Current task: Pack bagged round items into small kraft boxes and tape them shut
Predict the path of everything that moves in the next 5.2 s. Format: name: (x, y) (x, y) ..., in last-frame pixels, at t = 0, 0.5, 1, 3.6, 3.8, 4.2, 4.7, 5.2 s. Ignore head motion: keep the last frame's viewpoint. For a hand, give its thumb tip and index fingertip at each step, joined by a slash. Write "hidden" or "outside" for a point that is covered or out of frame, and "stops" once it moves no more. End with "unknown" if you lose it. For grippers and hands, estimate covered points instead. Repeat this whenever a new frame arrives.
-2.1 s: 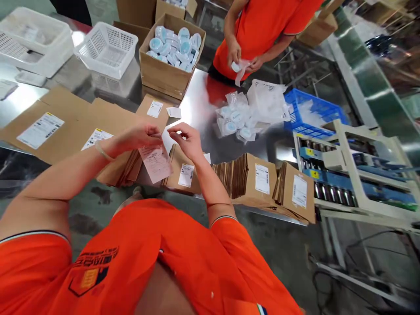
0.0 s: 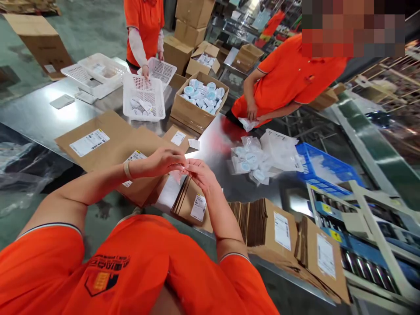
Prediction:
white paper slip: (177, 174) (174, 179) (176, 175) (195, 153) stops
stack of large labeled flat boxes: (141, 162) (141, 162) (141, 162) (158, 171) (154, 167) (139, 139) stops
stack of large labeled flat boxes: (92, 140) (92, 140) (92, 140) hidden (112, 144) stops
white basket with round items: (144, 97) (144, 97) (144, 97) (144, 97) (144, 97) (124, 85) (133, 106) (133, 106)
bunch of white shipping labels: (144, 106) (144, 106) (144, 106) (144, 106) (144, 106) (144, 106) (144, 106) (132, 114)
right hand: (181, 167)/(182, 168) (180, 167)/(182, 169) (180, 163)/(183, 165) (160, 197)/(164, 193) (162, 194)/(154, 193) (110, 182)/(114, 186) (84, 129)/(83, 134) (126, 119)/(132, 115)

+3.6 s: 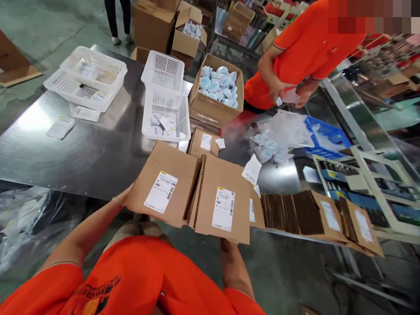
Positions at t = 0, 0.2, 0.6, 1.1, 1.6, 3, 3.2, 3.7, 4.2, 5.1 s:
stack of large labeled flat boxes: (223, 199) (225, 200) (210, 178) stops
white basket with round items: (166, 115) (166, 115) (165, 114) (150, 118) (150, 118) (150, 118) (150, 118) (150, 118) (150, 118) hidden
empty white perforated basket: (163, 72) (163, 72) (163, 72) (163, 72) (164, 70) (3, 98) (41, 103) (50, 101) hidden hidden
bunch of white shipping labels: (167, 125) (167, 125) (167, 125) (167, 125) (153, 134) (83, 155) (87, 160) (69, 153) (64, 134) (155, 270)
right hand: (226, 221)/(219, 212) (229, 219)/(216, 218) (172, 222)/(172, 221) (115, 168)/(113, 172) (144, 135)/(148, 128) (84, 159)/(79, 159) (86, 164)/(80, 163) (69, 158)/(70, 159) (65, 145)/(62, 147) outside

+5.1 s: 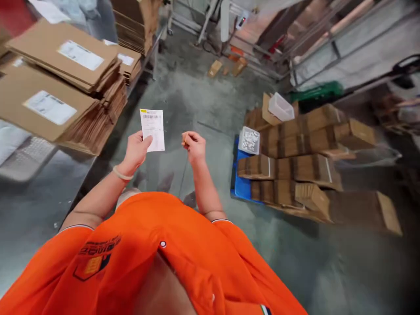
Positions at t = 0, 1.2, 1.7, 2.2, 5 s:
bunch of white shipping labels: (152, 129) (293, 152) (314, 193) (298, 198) hidden
stack of small flat kraft boxes: hidden (318, 200) (318, 200) (315, 202) (210, 152)
left hand: (158, 137)/(155, 133) (299, 156)/(286, 155) (318, 193)/(310, 191) (297, 195)/(295, 195) (209, 163)/(210, 159)
right hand: (182, 132)/(182, 136) (318, 190)/(300, 187) unknown

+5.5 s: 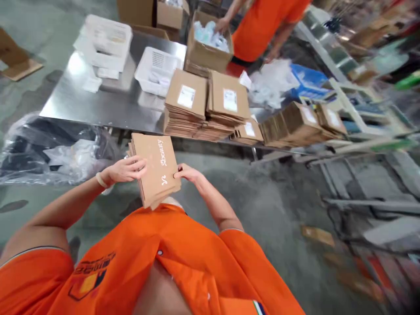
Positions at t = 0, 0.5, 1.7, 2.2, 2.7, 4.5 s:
bunch of white shipping labels: hidden (89, 131) (80, 62) (83, 98) (83, 105) (90, 88)
stack of small flat kraft boxes: (156, 167) (128, 109) (131, 115) stops
left hand: (137, 171)/(143, 176) (90, 131)/(89, 135) (85, 62)/(82, 67) (77, 103)/(75, 108) (81, 103)/(82, 110) (89, 86)/(88, 89)
right hand: (172, 177)/(171, 175) (130, 115)/(136, 117) (78, 44)/(88, 52) (69, 65)/(81, 72) (73, 76)/(83, 80) unknown

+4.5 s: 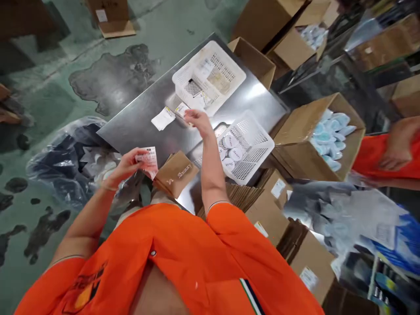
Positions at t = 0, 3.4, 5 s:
bunch of white shipping labels: (149, 161) (159, 182) (153, 195)
left hand: (149, 165)/(148, 155) (163, 184)/(163, 165) (157, 197)/(155, 189)

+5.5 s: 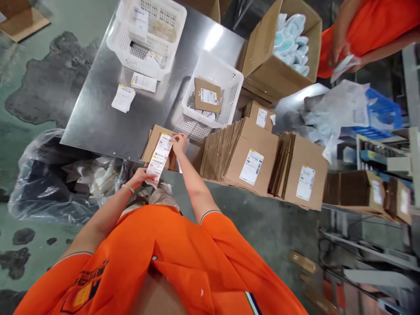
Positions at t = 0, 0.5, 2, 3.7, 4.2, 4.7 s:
bunch of white shipping labels: (153, 177) (147, 181) (151, 187) (152, 171) (150, 169) (156, 184)
small flat kraft box: hidden hidden (164, 149) (167, 145) (207, 98) (207, 98)
white shipping label: (161, 153) (161, 146) (212, 94) (212, 94) (212, 94) hidden
white shipping label: hidden hidden (150, 181) (168, 145) (208, 98) (208, 98)
left hand: (160, 177)/(156, 175) (147, 173)/(143, 176) (153, 178)/(148, 167) (152, 168)/(152, 161) (153, 173)/(150, 163) (148, 168)/(147, 165)
right hand: (172, 139)/(172, 140) (160, 143)/(166, 134) (151, 174)/(152, 172) (176, 152)/(182, 146) (180, 136)/(190, 128) (153, 171)/(156, 170)

